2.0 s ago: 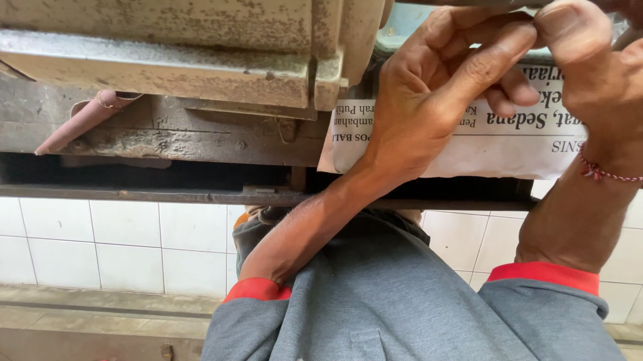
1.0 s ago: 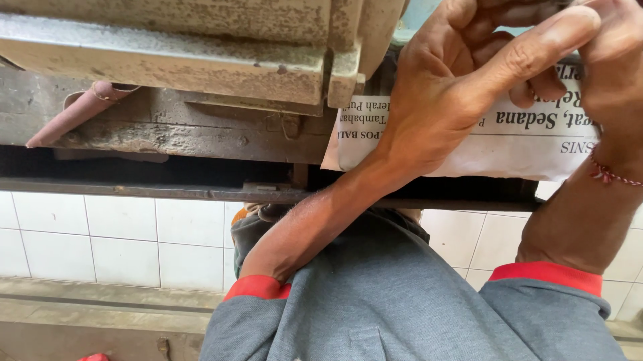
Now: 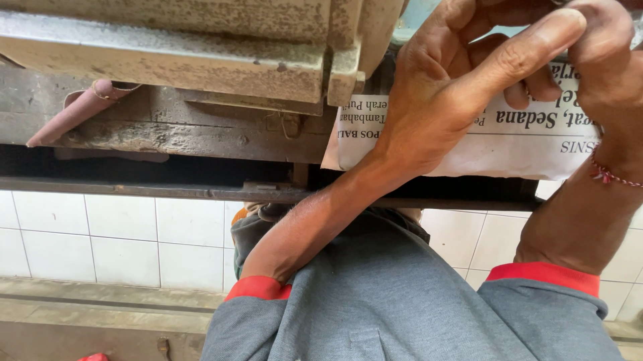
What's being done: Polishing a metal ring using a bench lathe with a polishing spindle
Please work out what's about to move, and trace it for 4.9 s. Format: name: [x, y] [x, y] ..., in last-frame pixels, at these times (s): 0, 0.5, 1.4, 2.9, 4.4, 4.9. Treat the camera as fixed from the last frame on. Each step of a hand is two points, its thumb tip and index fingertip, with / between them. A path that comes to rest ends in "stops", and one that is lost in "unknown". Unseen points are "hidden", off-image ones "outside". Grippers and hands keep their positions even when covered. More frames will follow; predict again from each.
left hand: [555, 34]/outside [551, 35]/outside [555, 34]/[547, 2] [549, 36]/[541, 1] [554, 39]/[553, 6] [569, 59]/[579, 29]
right hand: [560, 31]/[540, 74] [566, 34]/[582, 22] [565, 6]/[485, 50] outside/[533, 72] [563, 21]/[601, 15] [600, 18]/[595, 25]

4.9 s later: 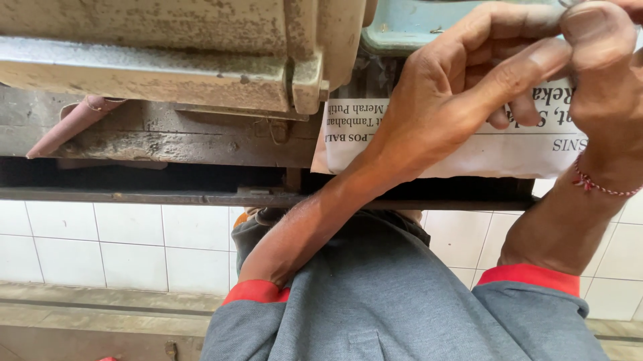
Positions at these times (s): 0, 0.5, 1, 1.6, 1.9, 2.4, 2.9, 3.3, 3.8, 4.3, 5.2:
silver signet ring: [571, 3] [568, 20] [580, 37] [591, 54] [606, 70] [626, 62] [620, 56] [592, 58] [581, 49] [612, 23] outside
left hand: [550, 58]/[562, 26] [555, 59]/[571, 24] [559, 63]/[583, 43] [555, 77]/[593, 47] [559, 94]/[601, 59] [558, 133]/[612, 87] [561, 118]/[604, 72] [550, 82]/[574, 45] [548, 69]/[556, 34] [560, 60]/[588, 21] [531, 42]/[553, 6]
right hand: [589, 14]/[585, 20] [611, 22]/[613, 19] [584, 55]/[600, 23] [600, 61]/[616, 36] [592, 70]/[625, 47] [627, 82]/[622, 54] [608, 70]/[622, 51] [583, 63]/[615, 42] [565, 69]/[601, 24] [600, 43]/[622, 8] [581, 26]/[568, 3]

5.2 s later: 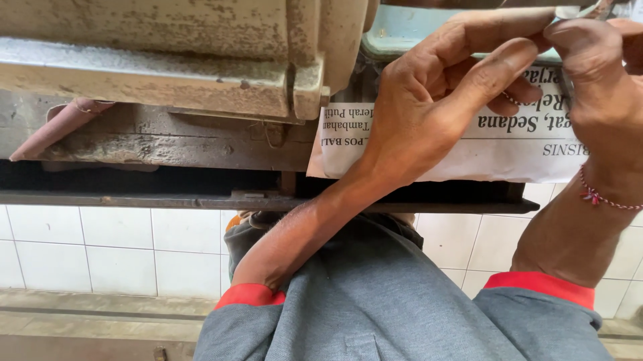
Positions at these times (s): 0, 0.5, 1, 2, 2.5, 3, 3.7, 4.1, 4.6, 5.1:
silver signet ring: [581, 10] [570, 5] [563, 9] [550, 8] hidden hidden hidden hidden [556, 4] [557, 4]
left hand: [523, 56]/[543, 22] [516, 56]/[531, 19] [518, 58]/[528, 22] [512, 49]/[509, 9] [516, 52]/[509, 4] [517, 53]/[506, 10] [516, 52]/[506, 10] [516, 52]/[506, 10] [517, 47]/[503, 9] [518, 48]/[504, 16]
right hand: [568, 39]/[556, 17] [560, 10]/[548, 29] [539, 11]/[514, 90] [518, 13]/[492, 91] [522, 27]/[493, 101] [506, 41]/[463, 57] [532, 28]/[499, 67] [512, 30]/[494, 98] [522, 24]/[499, 97] [530, 34]/[504, 62]

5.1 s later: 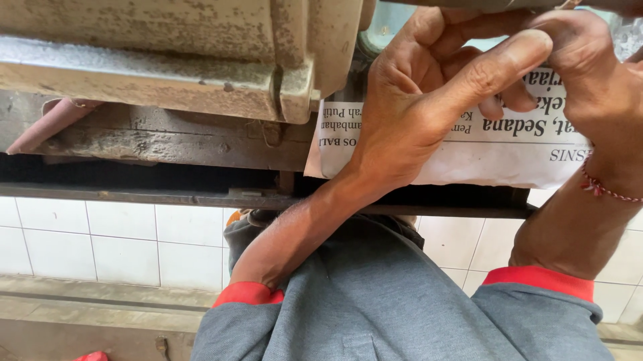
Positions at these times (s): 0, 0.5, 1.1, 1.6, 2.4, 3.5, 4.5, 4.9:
silver signet ring: [569, 4] [569, 3] outside outside outside stops
left hand: [525, 51]/[512, 16] [527, 50]/[514, 16] [523, 49]/[523, 5] [524, 49]/[523, 5] [527, 48]/[528, 1] [530, 44]/[527, 10] stops
right hand: [539, 35]/[510, 64] [535, 38]/[509, 69] outside outside outside [555, 7]/[530, 88] outside/[572, 31] outside/[543, 81]

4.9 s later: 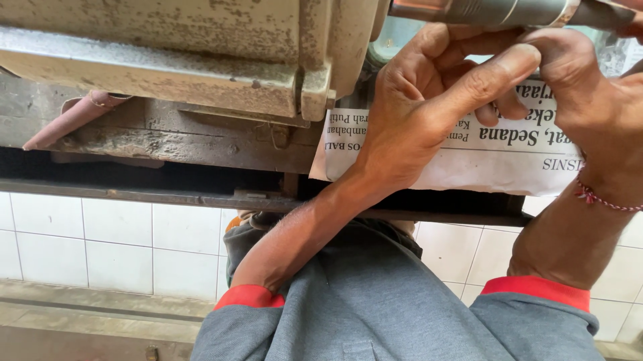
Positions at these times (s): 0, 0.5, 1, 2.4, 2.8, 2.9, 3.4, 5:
silver signet ring: [566, 12] [566, 14] [565, 15] [566, 14] [570, 15] [576, 15] hidden [587, 82]
left hand: [518, 63]/[516, 31] [519, 63]/[519, 34] [519, 65]/[518, 31] [521, 63]/[521, 29] [524, 64]/[527, 30] [526, 66]/[529, 33] [552, 104]/[572, 66] [543, 106]/[563, 67]
right hand: [535, 19]/[533, 95] [552, 26]/[523, 72] [534, 22]/[524, 91] [549, 29]/[520, 61] [544, 24]/[515, 90] [551, 25]/[536, 109] [590, 67]/[594, 49] [584, 99]/[625, 78]

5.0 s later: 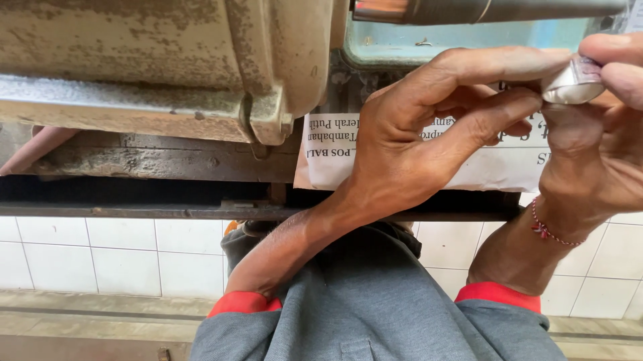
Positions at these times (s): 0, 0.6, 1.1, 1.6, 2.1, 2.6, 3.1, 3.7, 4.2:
silver signet ring: [574, 80] [566, 74] [555, 69] [548, 68] [548, 69] [547, 73] [553, 68] [561, 71] [560, 77]
left hand: [527, 109]/[546, 66] [514, 107]/[528, 61] [508, 97]/[516, 51] [515, 87]/[530, 41] [510, 90]/[538, 37] [505, 89]/[523, 49] [501, 83]/[515, 50] [510, 88]/[524, 60] [513, 91]/[525, 59]
right hand: [573, 96]/[616, 73] [588, 78]/[605, 67] unknown

